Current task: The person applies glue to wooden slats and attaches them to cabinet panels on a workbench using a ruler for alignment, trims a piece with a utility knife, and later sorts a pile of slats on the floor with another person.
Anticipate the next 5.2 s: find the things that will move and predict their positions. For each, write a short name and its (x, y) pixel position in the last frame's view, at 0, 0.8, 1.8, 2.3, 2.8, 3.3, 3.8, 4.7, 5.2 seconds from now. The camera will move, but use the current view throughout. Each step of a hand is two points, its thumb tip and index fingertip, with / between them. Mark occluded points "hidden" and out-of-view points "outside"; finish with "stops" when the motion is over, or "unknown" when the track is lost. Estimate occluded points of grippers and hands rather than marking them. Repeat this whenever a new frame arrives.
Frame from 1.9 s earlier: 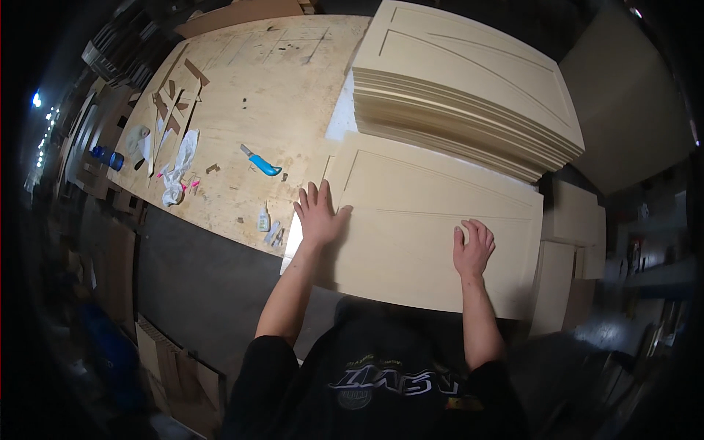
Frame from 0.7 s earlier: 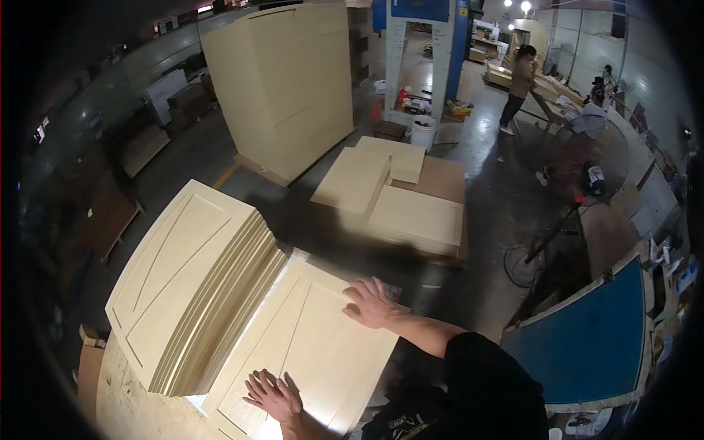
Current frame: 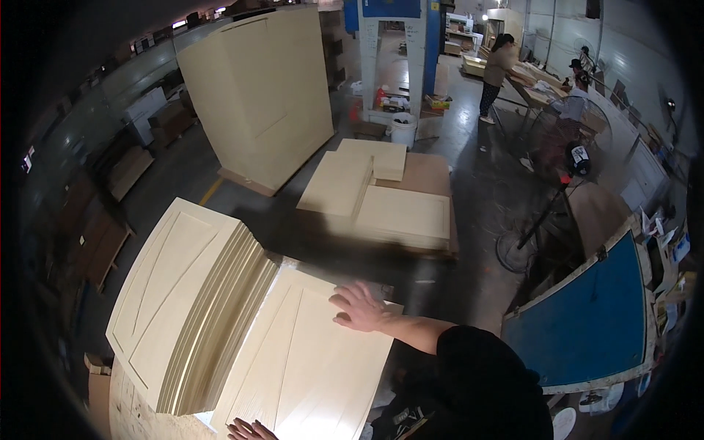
left hand: (257, 422)/(235, 419) (252, 424)/(234, 419) (244, 426)/(228, 421) (275, 397)/(256, 395) (258, 424)/(239, 422) (258, 426)/(239, 422) (255, 429)/(236, 423) (254, 427)/(234, 428) outside
right hand: (335, 318)/(333, 299) (330, 321)/(329, 300) (329, 321)/(331, 305) (330, 321)/(332, 303) (335, 320)/(333, 306) (295, 403)/(277, 388) (343, 317)/(332, 302) (346, 307)/(336, 296) (376, 299)/(365, 277)

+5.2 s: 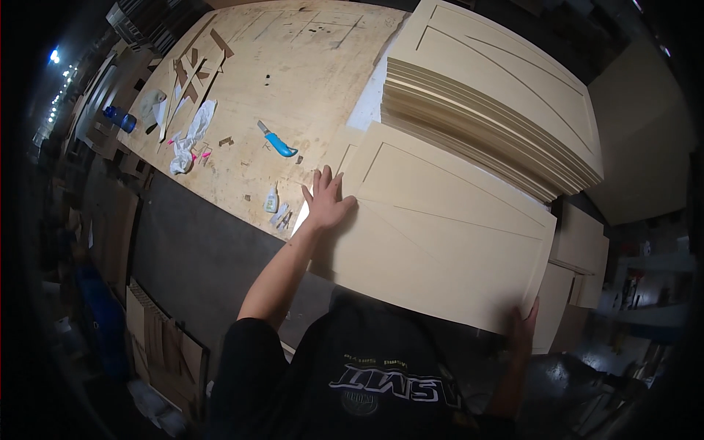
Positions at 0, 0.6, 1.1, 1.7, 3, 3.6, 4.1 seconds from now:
cream cabinet panel with diagonal brace: (438, 229) (438, 229) (438, 229) (438, 229) (438, 225) (460, 207) (503, 85)
left hand: (354, 200)/(338, 174) (370, 198)/(348, 175) (364, 194)/(345, 171) (364, 194)/(346, 172) (321, 253)/(306, 241) (314, 216)/(314, 229) (380, 37)/(380, 53)
right hand: (517, 306)/(535, 293) (513, 300)/(516, 291) (497, 272)/(499, 256) (490, 288)/(495, 266) (529, 289)/(524, 286) (564, 292)/(558, 286) (603, 162)/(597, 161)

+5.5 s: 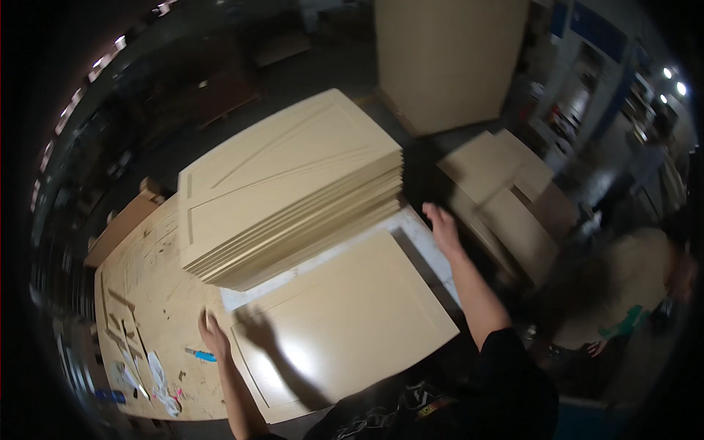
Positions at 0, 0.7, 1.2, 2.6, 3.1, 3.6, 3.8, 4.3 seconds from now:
cream cabinet panel with plain frame: (339, 324) (348, 322) (344, 320) (324, 346) (313, 349) (425, 359) stops
left hand: (209, 314)/(202, 308) (242, 382)/(251, 391) (291, 415)/(253, 392) (274, 410)/(280, 406) (281, 410)/(288, 404) (251, 408)/(246, 404) (252, 376)/(248, 365) (467, 360)/(472, 350)
right hand: (431, 204)/(426, 206) (436, 295)/(434, 295) (449, 337)/(450, 303) (448, 290)/(445, 293) (445, 301)/(439, 307) (470, 319)/(472, 317) (468, 385)/(475, 378) (439, 404)/(438, 403)

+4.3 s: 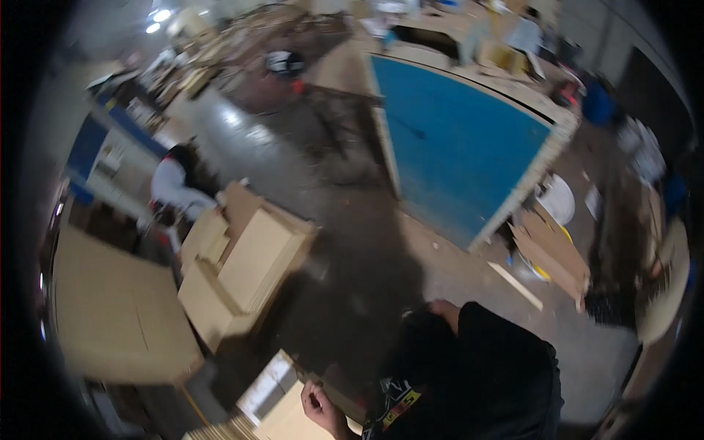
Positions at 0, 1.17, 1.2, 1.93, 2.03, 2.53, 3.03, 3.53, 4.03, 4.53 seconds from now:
left hand: (319, 388)/(312, 381) (310, 171)/(314, 169) (310, 167)/(314, 164) (362, 137)/(362, 144) (364, 137)/(364, 143) (372, 141)/(374, 145) (368, 143)/(365, 145) (357, 143)/(356, 146) stops
right hand: (428, 316)/(429, 312) (394, 260)/(395, 265) (394, 257)/(395, 261) (374, 171)/(379, 173) (379, 175)/(381, 179) (342, 216)/(344, 221) (379, 202)/(380, 207) (362, 220)/(363, 225) stops

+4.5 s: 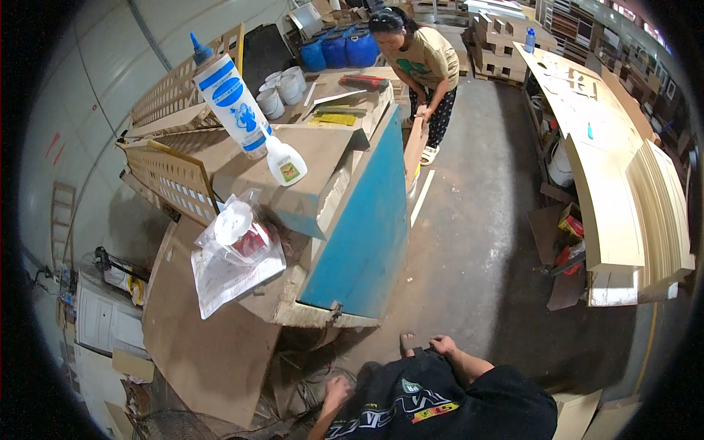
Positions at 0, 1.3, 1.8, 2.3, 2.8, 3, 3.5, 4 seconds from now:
left hand: (344, 376)/(345, 375) (403, 326)/(406, 328) (436, 276)/(434, 281) (467, 188)/(467, 194) (460, 219)/(455, 230) (468, 186)/(467, 194) (461, 159)/(460, 168) (439, 124)/(441, 128)
right hand: (429, 340)/(430, 339) (490, 297)/(488, 298) (516, 295)/(511, 297) (531, 221)/(529, 223) (530, 182)/(528, 183) (529, 176)/(528, 177) (512, 142)/(511, 146) (481, 105)/(479, 109)

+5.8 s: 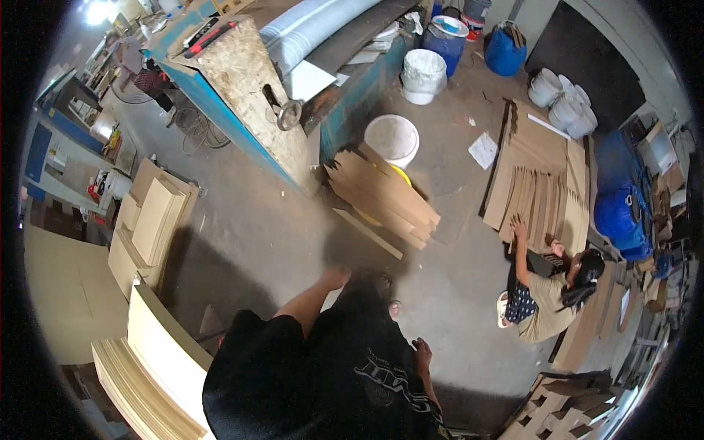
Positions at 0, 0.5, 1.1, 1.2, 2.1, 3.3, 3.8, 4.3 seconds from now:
long brown wooden slat: hidden hidden hidden hidden (385, 197) (509, 154) (449, 77) (379, 54)
long brown wooden slat: hidden hidden hidden hidden (365, 223) (458, 195) (408, 80) (364, 64)
left hand: (350, 274)/(347, 274) (337, 301)/(333, 300) (358, 292)/(355, 297) (359, 278)/(360, 284) (383, 243)/(380, 242) (461, 226)/(456, 228) (439, 107)/(443, 117) (391, 78)/(397, 85)
right hand: (419, 339)/(418, 337) (421, 343)/(418, 342) (425, 308)/(426, 307) (427, 287)/(427, 286) (425, 209)/(428, 209) (528, 203)/(527, 204) (490, 108)/(493, 115) (411, 68)/(411, 74)

